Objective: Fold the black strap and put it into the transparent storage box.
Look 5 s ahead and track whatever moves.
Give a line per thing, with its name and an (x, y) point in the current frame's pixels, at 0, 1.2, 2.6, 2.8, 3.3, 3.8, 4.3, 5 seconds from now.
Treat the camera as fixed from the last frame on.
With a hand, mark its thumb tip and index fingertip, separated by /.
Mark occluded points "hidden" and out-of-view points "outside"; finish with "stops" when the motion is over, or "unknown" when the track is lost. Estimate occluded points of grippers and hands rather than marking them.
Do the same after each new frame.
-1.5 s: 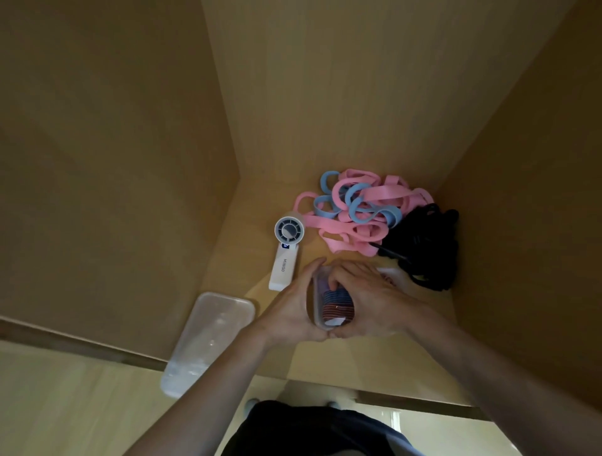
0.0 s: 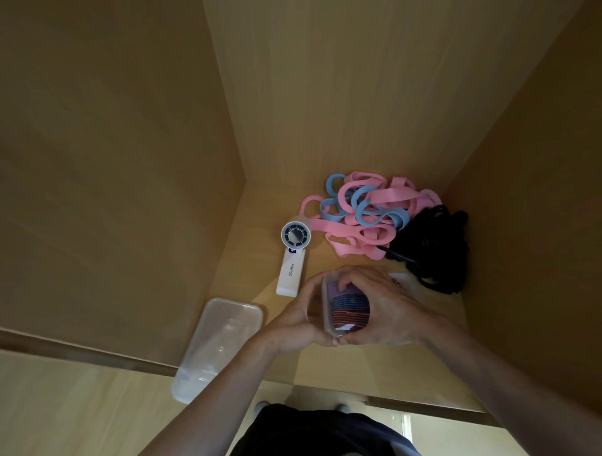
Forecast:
clear box of striped straps: (356, 305) (363, 293) (380, 292) (383, 290) (387, 281) (414, 248) (389, 247) (348, 257)
empty transparent storage box: (369, 308) (395, 291) (380, 298) (382, 293) (381, 286) (385, 282) (407, 301) (407, 301)
left hand: (341, 347)/(336, 277) (320, 284)/(319, 283) (353, 282)/(351, 256) (351, 285)/(351, 255) (355, 282)/(347, 255) (340, 318)/(337, 259) (357, 350)/(332, 259) (320, 244)/(329, 235)
right hand: (343, 344)/(340, 289) (338, 333)/(331, 268) (372, 249)/(350, 239) (369, 253)/(352, 235) (374, 246)/(358, 230) (402, 227)/(399, 194) (363, 267)/(371, 207) (383, 234)/(392, 199)

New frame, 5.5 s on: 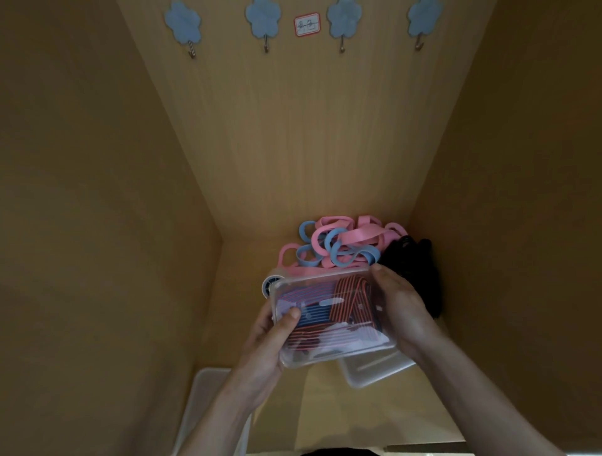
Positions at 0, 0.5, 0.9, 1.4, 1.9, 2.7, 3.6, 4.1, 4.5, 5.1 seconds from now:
clear box of striped straps: (332, 316) (321, 315) (318, 331) (308, 302) (310, 311) (286, 318) (273, 318) (225, 260) (232, 263) (234, 261)
clear plastic lid: (212, 416) (212, 416) (212, 416) (212, 416) (212, 416) (212, 416) (212, 416) (212, 416) (209, 413) (213, 388)
left hand: (301, 310)/(304, 292) (280, 272)/(296, 286) (297, 282)/(300, 294) (281, 259)/(304, 284) (278, 255)/(290, 257) (263, 258)/(267, 274) (193, 266)/(231, 275) (228, 373)/(229, 374) (225, 396)/(225, 392) (234, 398)/(241, 353)
right hand: (373, 267)/(352, 274) (351, 264)/(331, 274) (330, 270)/(325, 293) (350, 246)/(319, 261) (322, 260)/(307, 288) (313, 284)/(313, 296) (285, 297)/(284, 299) (240, 256)/(232, 262) (242, 263)/(238, 267) (376, 298)/(366, 294)

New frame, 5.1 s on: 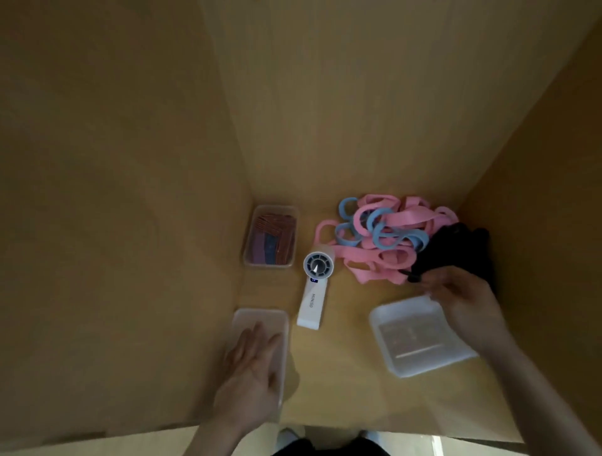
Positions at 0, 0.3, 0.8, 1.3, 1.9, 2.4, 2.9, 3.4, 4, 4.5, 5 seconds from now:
empty transparent storage box: (423, 334) (424, 334) (354, 380) (361, 368) (400, 377) (400, 377) hidden hidden hidden hidden hidden
clear plastic lid: (256, 362) (259, 347) (273, 341) (273, 341) (273, 341) hidden hidden hidden hidden hidden hidden
black strap with hook: (463, 249) (463, 249) (463, 249) (457, 253) (507, 211) (574, 96) outside outside outside outside outside
tangled bundle of black straps: (456, 258) (456, 258) (456, 258) (456, 258) (456, 258) (456, 258) (456, 258) (510, 214) (428, 202) (435, 218) (414, 240)
left hand: (273, 372)/(279, 328) (312, 346)/(315, 317) (321, 349)/(336, 334) (324, 339)/(341, 330) (374, 288)/(396, 279) (541, 137)/(562, 132) outside outside outside outside outside
right hand: (430, 290)/(422, 285) (463, 333)/(474, 315) (389, 386)/(386, 374) (453, 275)/(464, 241) (517, 215)/(516, 208) (581, 109)/(586, 103) (564, 88)/(561, 109) outside unknown

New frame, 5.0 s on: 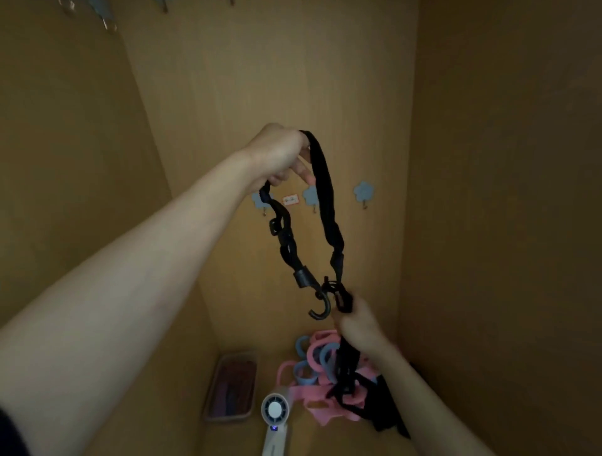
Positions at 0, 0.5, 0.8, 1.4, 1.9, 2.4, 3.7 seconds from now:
black strap with hook: (315, 155) (328, 115) (323, 131) (309, 156) (342, 251) (319, 247) (293, 230)
tangled bundle of black straps: (350, 367) (338, 342) (357, 343) (355, 345) (393, 385) (400, 391) (393, 382)
left hand: (307, 148)/(313, 161) (331, 130)/(350, 144) (324, 145)/(342, 155) (312, 173)/(328, 176) (371, 285)/(359, 278) (346, 253)/(345, 270) (255, 252)/(239, 254)
right hand: (335, 313)/(333, 302) (309, 280)/(332, 263) (321, 270)/(338, 256) (335, 271)/(334, 283) (334, 290)/(334, 298) (355, 328)/(363, 334) (393, 219)/(392, 215)

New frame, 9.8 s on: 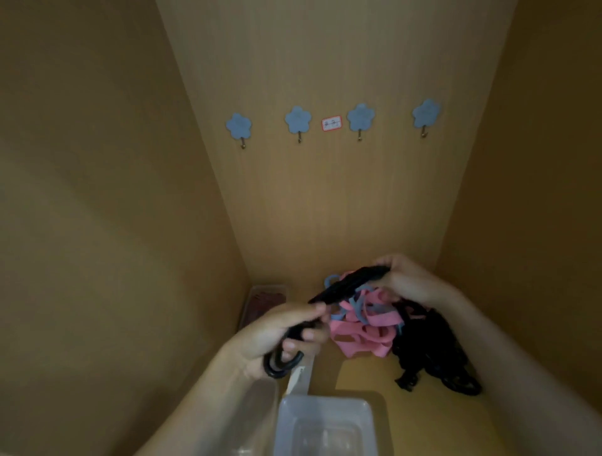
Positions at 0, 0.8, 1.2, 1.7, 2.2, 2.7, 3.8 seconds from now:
black strap with hook: (325, 299) (305, 297) (328, 291) (309, 296) (321, 302) (320, 293) (331, 317)
left hand: (331, 306)/(326, 318) (286, 262)/(301, 258) (321, 299)/(320, 299) (287, 275)/(302, 278) (309, 274)/(309, 272) (317, 271)/(328, 268) (326, 266)/(334, 282)
right hand: (362, 287)/(368, 288) (315, 343)/(333, 355) (375, 297)/(387, 309) (332, 327)/(345, 353) (313, 325)/(309, 323) (336, 320)/(332, 345) (328, 302)/(330, 332)

